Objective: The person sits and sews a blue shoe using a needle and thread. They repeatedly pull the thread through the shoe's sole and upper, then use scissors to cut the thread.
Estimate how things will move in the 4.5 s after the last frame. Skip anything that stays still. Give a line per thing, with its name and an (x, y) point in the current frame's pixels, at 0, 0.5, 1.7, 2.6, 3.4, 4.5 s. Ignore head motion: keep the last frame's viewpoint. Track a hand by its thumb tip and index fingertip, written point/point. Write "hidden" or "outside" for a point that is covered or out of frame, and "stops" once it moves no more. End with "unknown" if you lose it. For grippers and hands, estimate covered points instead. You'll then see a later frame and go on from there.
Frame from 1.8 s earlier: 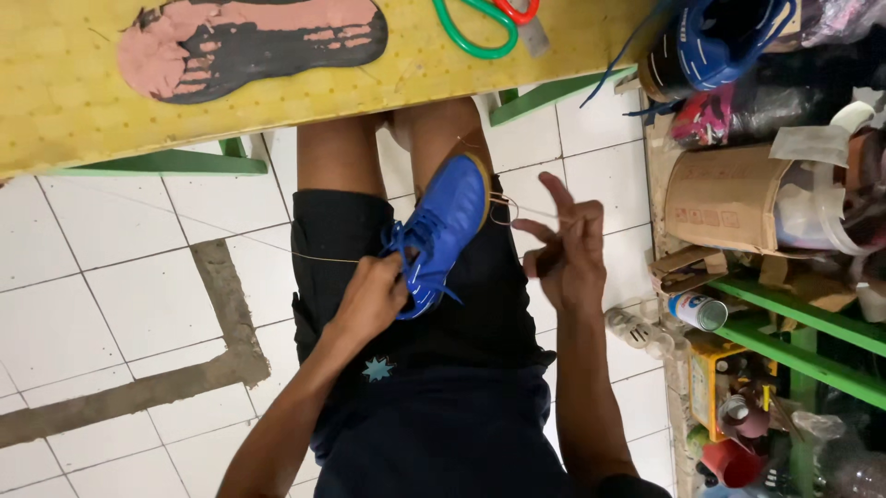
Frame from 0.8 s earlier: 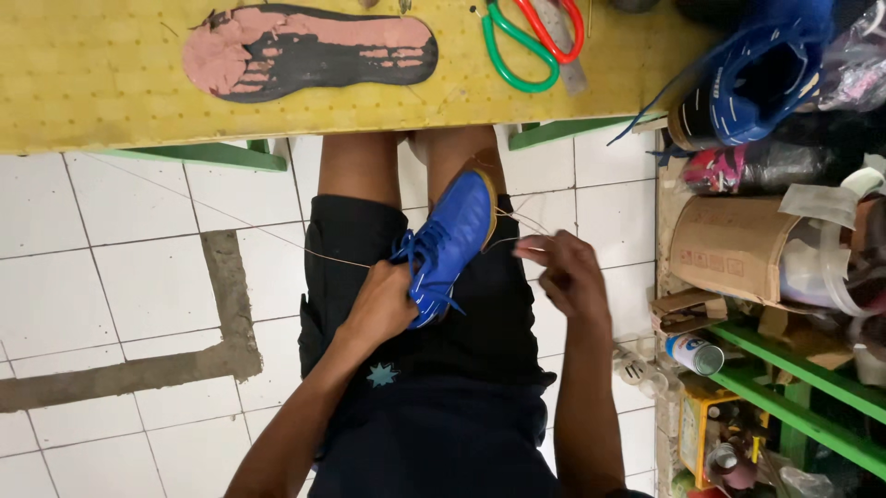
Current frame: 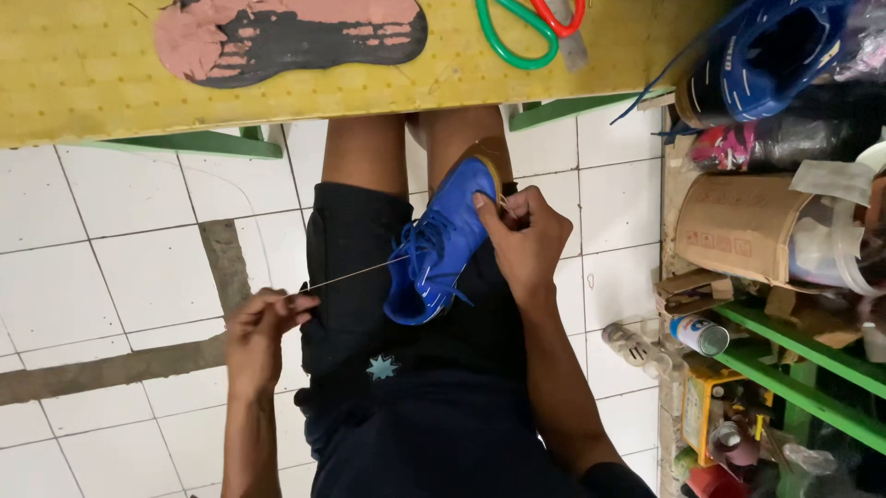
long tan thread: (346, 275) (346, 288) (341, 299) (341, 275) (330, 260) (336, 261)
sewing awl needle with dark handle: (508, 212) hidden hidden (485, 201) hidden (490, 195)
left hand: (280, 299)/(286, 317) (240, 327)/(234, 330) (285, 323)/(314, 344) (416, 308)/(407, 329) (408, 199)/(439, 212) (429, 218)/(446, 223)
right hand: (476, 197)/(504, 216) (476, 197)/(504, 236) (465, 196)/(495, 222) (467, 183)/(475, 213) (494, 210)/(484, 191) (474, 191)/(475, 203)

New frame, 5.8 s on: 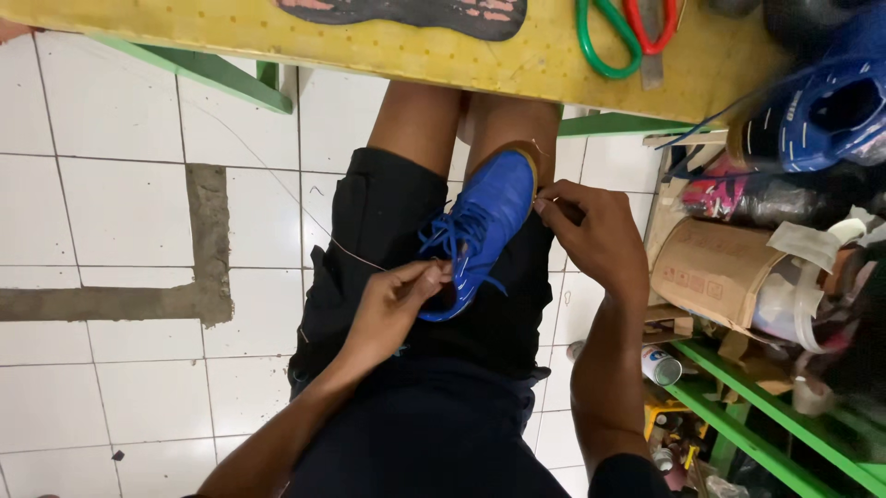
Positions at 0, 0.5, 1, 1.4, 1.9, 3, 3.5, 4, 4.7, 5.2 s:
blue shoe with tan sole: (479, 231) (480, 222) (474, 225) (474, 228) (479, 224) (477, 224) (470, 225) (464, 226) (471, 224) (458, 221)
long tan thread: (354, 256) (365, 230) (364, 233) (357, 228) (367, 227) (363, 227) (369, 233) (366, 286) (362, 275) (353, 232)
sewing awl needle with dark handle: (565, 208) (553, 193) (573, 202) (587, 209) (543, 195) (561, 219) (554, 206) (547, 191) (528, 187) (515, 185)
left hand: (440, 270)/(453, 267) (455, 177)/(497, 204) (463, 184)/(478, 202) (440, 214)/(483, 239) (473, 269)/(462, 259) (469, 260)/(441, 288) (444, 288)/(417, 284) (299, 326)/(276, 359) (438, 294)/(448, 273) (447, 220)/(455, 222)
right hand: (547, 205)/(535, 203) (535, 192)/(540, 205) (533, 201)/(531, 202) (573, 195)/(585, 214) (568, 196)/(555, 205) (586, 215)/(558, 220) (499, 188)/(522, 171) (493, 183)/(532, 224) (575, 206)/(573, 183) (517, 183)/(512, 175)

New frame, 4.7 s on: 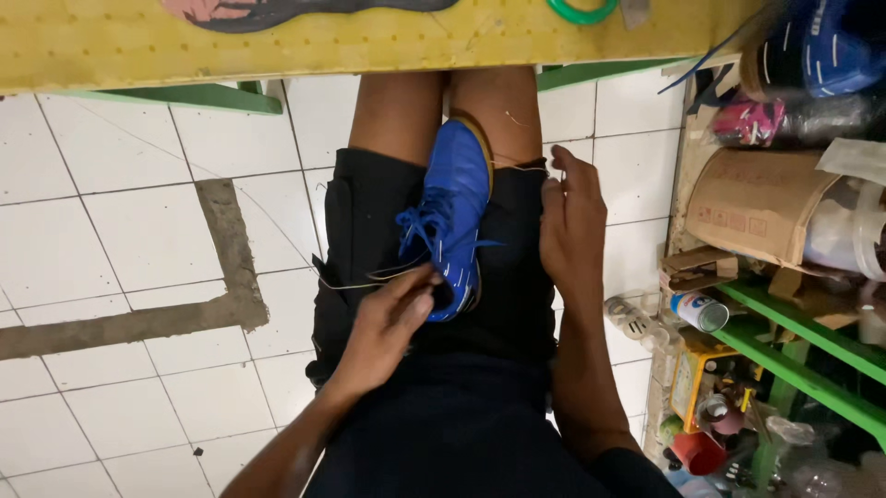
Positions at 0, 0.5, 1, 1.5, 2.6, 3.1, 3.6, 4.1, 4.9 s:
scissors with red and green handles: (583, 10) (583, 10) (583, 10) (583, 10) (583, 10) (583, 10) (583, 10) outside (528, 318)
long tan thread: (346, 286) (342, 237) (341, 237) (342, 233) (348, 238) (350, 240) (355, 257) (338, 280) (342, 254)
sewing awl needle with dark handle: (509, 166) (494, 165) (494, 161) (492, 158) (498, 166) (495, 177) hidden hidden hidden
left hand: (427, 296)/(438, 269) (436, 209)/(446, 209) (437, 206)/(448, 208) (445, 194)/(455, 201) (464, 218)/(466, 211) (456, 242)/(462, 219) (443, 305)/(450, 303) (434, 320)/(457, 286) (447, 299)/(452, 287)
right hand: (562, 180)/(558, 152) (496, 162)/(489, 155) (499, 158)/(487, 154) (496, 156)/(485, 151) (501, 166)/(490, 158) (497, 172)/(485, 170) (583, 114)/(606, 101) outside (526, 283)/(507, 329)

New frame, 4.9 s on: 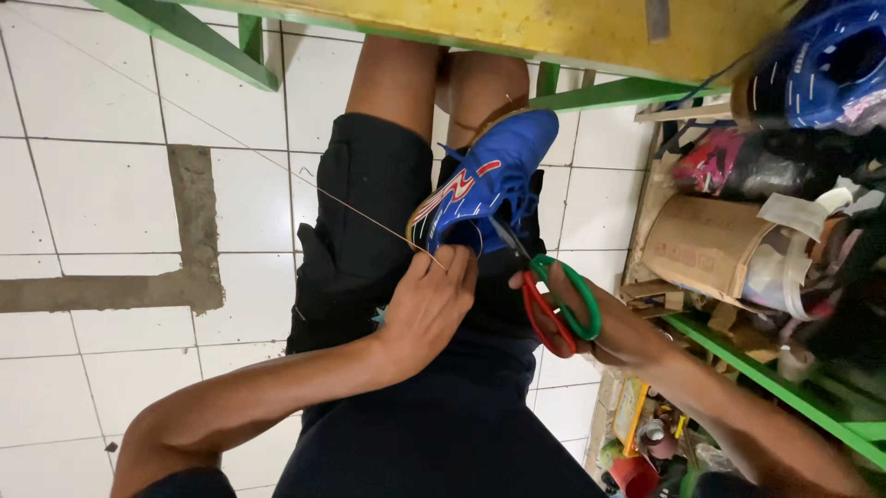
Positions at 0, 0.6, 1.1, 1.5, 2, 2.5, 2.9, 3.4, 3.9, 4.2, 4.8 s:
scissors with red and green handles: (548, 288) (543, 281) (539, 277) (541, 278) (552, 275) (548, 266) (553, 269) (551, 270) (552, 273) (550, 269) (548, 265)
long tan thread: (363, 214) (362, 211) (362, 208) (361, 205) (363, 208) (364, 205) (365, 202) stops
right hand: (552, 253)/(520, 302) (548, 240)/(517, 283) (541, 237)/(518, 284) (534, 234)/(538, 303) (544, 225)/(546, 303) (540, 218)/(544, 293) (547, 217)/(555, 302) (546, 222)/(536, 299) (552, 226)/(536, 290) (542, 222)/(544, 298) (534, 226)/(547, 294)

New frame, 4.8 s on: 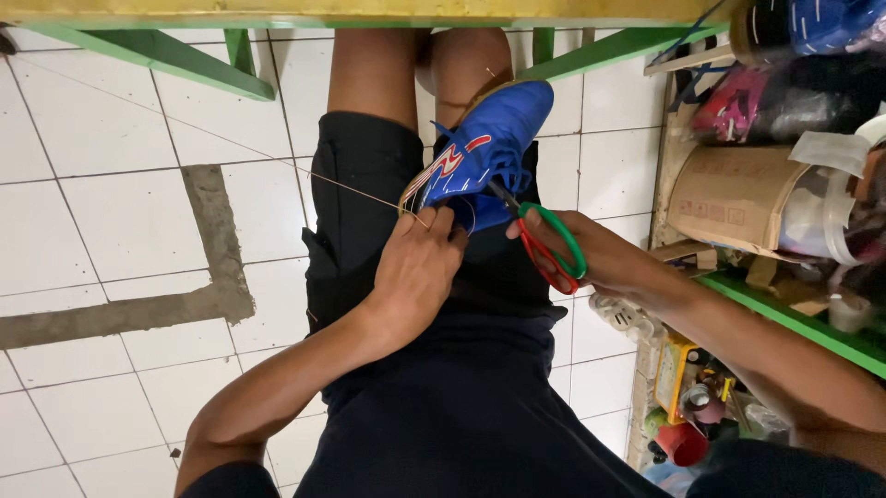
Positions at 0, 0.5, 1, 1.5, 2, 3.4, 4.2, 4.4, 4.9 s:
blue shoe with tan sole: (479, 155) (482, 153) (484, 129) (459, 178) (468, 174) (469, 173) (468, 180) (468, 180) (472, 174)
scissors with red and green handles: (541, 238) (545, 239) (689, 82) outside outside stops
long tan thread: (354, 191) (355, 188) (360, 176) (350, 170) (365, 183) (366, 179) (370, 213) (352, 220) (356, 216)
sewing awl needle with dark handle: hidden hidden hidden hidden (531, 130) (525, 128) (545, 142) (546, 142) (539, 139)
left hand: (451, 246)/(455, 240) (446, 243)/(457, 237) (478, 216)/(477, 161) (464, 231)/(461, 211) (461, 250)/(469, 238) (466, 244)/(475, 221) (241, 208)/(220, 183) (397, 237)/(404, 228) (442, 226)/(456, 213)
right hand: (518, 199)/(542, 267) (514, 202)/(542, 275) (671, 113)/(682, 44) outside (533, 136)/(524, 121) (515, 127)/(523, 141) (536, 139)/(529, 145) stops

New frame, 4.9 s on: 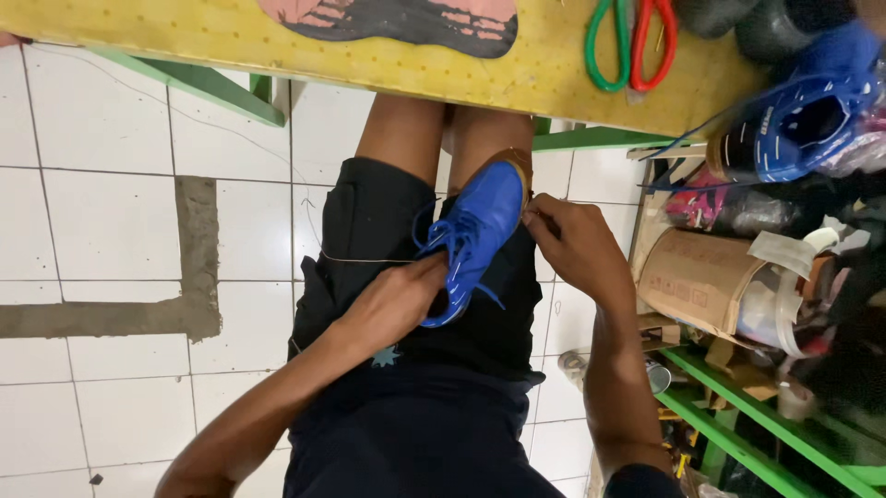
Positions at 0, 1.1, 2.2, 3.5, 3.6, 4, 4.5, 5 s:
long tan thread: (360, 260) (363, 250) (380, 225) (353, 301) (350, 305) (352, 302) (392, 281) (373, 275)
sewing awl needle with dark handle: (540, 217) hidden (563, 229) hidden hidden hidden hidden (530, 217)
left hand: (441, 282)/(456, 271) (479, 254)/(480, 258) (461, 265)/(463, 272) (249, 343)/(264, 353) (261, 350)/(269, 360) (247, 362)/(268, 367) (504, 336)/(494, 269) (467, 280)/(474, 272)
right hand: (534, 216)/(525, 219) (527, 216)/(526, 218) (592, 219)/(610, 182) (502, 209)/(543, 248) (502, 206)/(542, 245) (500, 204)/(534, 240) (552, 246)/(545, 227) (531, 217)/(524, 204)

